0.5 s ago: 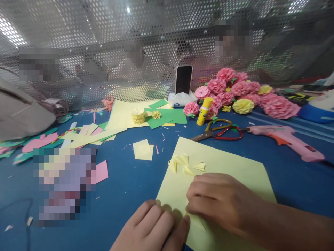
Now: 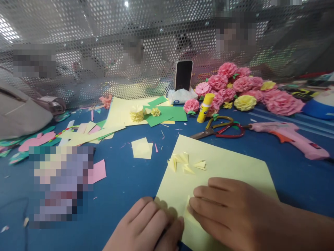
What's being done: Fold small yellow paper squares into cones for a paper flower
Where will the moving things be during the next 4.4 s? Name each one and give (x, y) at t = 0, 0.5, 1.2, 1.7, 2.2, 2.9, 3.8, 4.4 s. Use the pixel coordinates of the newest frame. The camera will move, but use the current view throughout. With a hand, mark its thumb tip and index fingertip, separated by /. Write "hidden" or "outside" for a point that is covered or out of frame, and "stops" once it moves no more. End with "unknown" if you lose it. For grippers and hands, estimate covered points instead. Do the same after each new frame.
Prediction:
small yellow paper cone: (190, 212) (194, 215) (191, 212) (189, 211) (190, 207) (190, 209) (195, 219) (191, 219)
left hand: (176, 222)/(182, 217) (180, 228)/(185, 219) (186, 244)/(191, 217) (182, 236)/(192, 220) (185, 231)/(192, 219) (184, 229)/(191, 219) outside/(190, 222) (180, 233)/(189, 225)
right hand: (203, 218)/(194, 226) (212, 221)/(208, 234) (191, 204)/(196, 206) (190, 204)/(194, 205) (188, 204)/(194, 203) (205, 210)/(194, 206) (208, 223)/(208, 224) (191, 221)/(192, 214)

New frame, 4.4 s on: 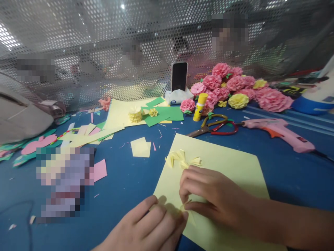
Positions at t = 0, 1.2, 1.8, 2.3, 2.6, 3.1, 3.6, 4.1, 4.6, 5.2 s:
small yellow paper cone: (186, 209) (187, 214) (184, 201) (182, 203) (181, 203) (181, 203) (180, 198) (178, 191) (175, 173) (175, 173)
small yellow paper square: (139, 147) (139, 147) (139, 147) (139, 147) (139, 147) (139, 147) (139, 147) (139, 147) (140, 148) (146, 146)
left hand: (176, 222)/(185, 215) (173, 217)/(178, 211) (175, 227)/(183, 212) outside/(185, 213) outside/(184, 210) outside/(183, 211) outside/(184, 211) outside/(181, 206) (142, 147)/(141, 137) (147, 146)/(139, 146)
right hand: (186, 209)/(188, 205) (207, 220)/(198, 225) (189, 201)/(193, 206) (178, 192)/(185, 194) (179, 193)/(185, 195) (178, 193)/(185, 195) (195, 209)/(185, 203) (202, 191)/(192, 191) (207, 198)/(198, 201) (205, 194)/(195, 196)

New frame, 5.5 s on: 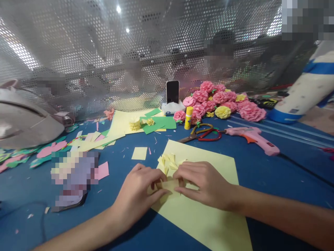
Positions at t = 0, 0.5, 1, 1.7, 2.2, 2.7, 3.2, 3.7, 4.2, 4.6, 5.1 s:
small yellow paper square: (169, 188) (172, 190) (169, 191) (171, 197) (173, 198) (174, 200) (173, 200) (173, 200) (172, 201) (169, 200) (171, 198)
left hand: (166, 188)/(163, 186) (163, 188)/(168, 193) (164, 190)/(166, 191) (159, 191)/(164, 195) (159, 205)/(166, 204) (160, 211)/(167, 208) (161, 211)/(167, 208) (159, 212)/(166, 210) (169, 225)/(170, 206) (158, 214)/(168, 209) (160, 212)/(173, 204)
right hand: (175, 187)/(178, 184) (179, 183)/(175, 188) (178, 189)/(171, 194) (179, 194)/(174, 195) (183, 197)/(173, 198) (183, 206)/(173, 198) (183, 205)/(173, 200) (184, 205)/(174, 200) (174, 209)/(167, 199) (179, 193)/(175, 199) (173, 197)/(183, 195)

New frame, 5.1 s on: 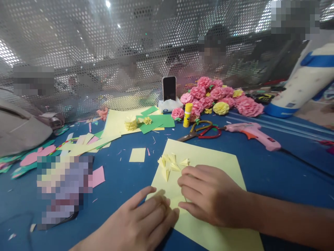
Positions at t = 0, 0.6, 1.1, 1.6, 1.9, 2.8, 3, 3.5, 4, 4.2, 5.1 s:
small yellow paper square: (176, 205) (175, 209) (172, 195) (172, 198) (170, 202) (174, 204) (175, 206) (175, 206) (176, 207) (176, 207) (165, 206)
left hand: (165, 223)/(178, 211) (165, 204)/(166, 198) (159, 193)/(164, 181) (160, 197)/(164, 194) (159, 193)/(162, 192) (161, 198)/(168, 204) (162, 204)/(169, 205) (163, 210)/(169, 206) (162, 207)/(168, 208) (163, 209)/(169, 208) (161, 215)/(168, 212)
right hand: (178, 203)/(188, 199) (179, 201)/(183, 204) (182, 198)/(189, 199) (176, 191)/(185, 195) (180, 192)/(171, 197) (184, 196)/(173, 203) (187, 199)/(173, 206) (186, 207)/(175, 208) (188, 212)/(175, 211) (188, 213)/(174, 210) (175, 238)/(166, 202)

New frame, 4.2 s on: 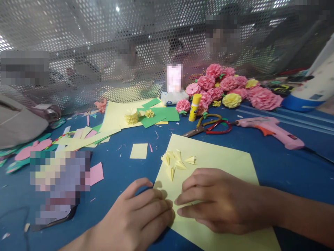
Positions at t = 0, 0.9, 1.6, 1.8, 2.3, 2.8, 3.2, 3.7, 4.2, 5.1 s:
small yellow paper square: (183, 213) (170, 211) (181, 218) (178, 210) (177, 213) (173, 201) (174, 207) (175, 210) (175, 212) (176, 216)
left hand: (169, 218)/(175, 213) (167, 223)/(174, 218) (171, 221)/(168, 219) (178, 213)/(166, 208) (162, 206)/(167, 214) (155, 195)/(160, 166) (161, 200)/(164, 173) (161, 206)/(171, 212) (166, 220)/(177, 216) (163, 233)/(176, 218)
right hand: (197, 220)/(180, 215) (183, 250)/(171, 206) (182, 233)/(190, 203) (176, 221)/(183, 203) (182, 197)/(174, 198) (179, 194)/(171, 176) (176, 197)/(179, 196) (186, 202)/(177, 209) (189, 210)/(177, 212) (184, 218)/(175, 207)

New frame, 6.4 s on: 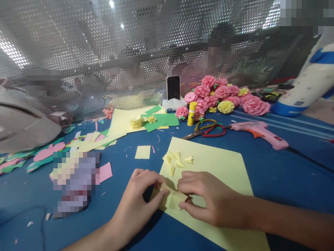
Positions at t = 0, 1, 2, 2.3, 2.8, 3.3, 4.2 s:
small yellow paper square: (173, 199) (175, 202) (177, 203) (176, 202) (179, 204) (177, 194) (180, 200)
left hand: (163, 186)/(164, 192) (174, 205)/(176, 208) (173, 213)/(180, 210) (168, 214)/(173, 212) (168, 207)/(167, 203) (174, 211)/(173, 203) (175, 217)/(176, 205)
right hand: (181, 202)/(194, 206) (193, 201)/(182, 206) (189, 201)/(181, 205) (190, 198)/(185, 198) (182, 196)/(188, 193) (182, 196)/(188, 199) (184, 193)/(184, 198)

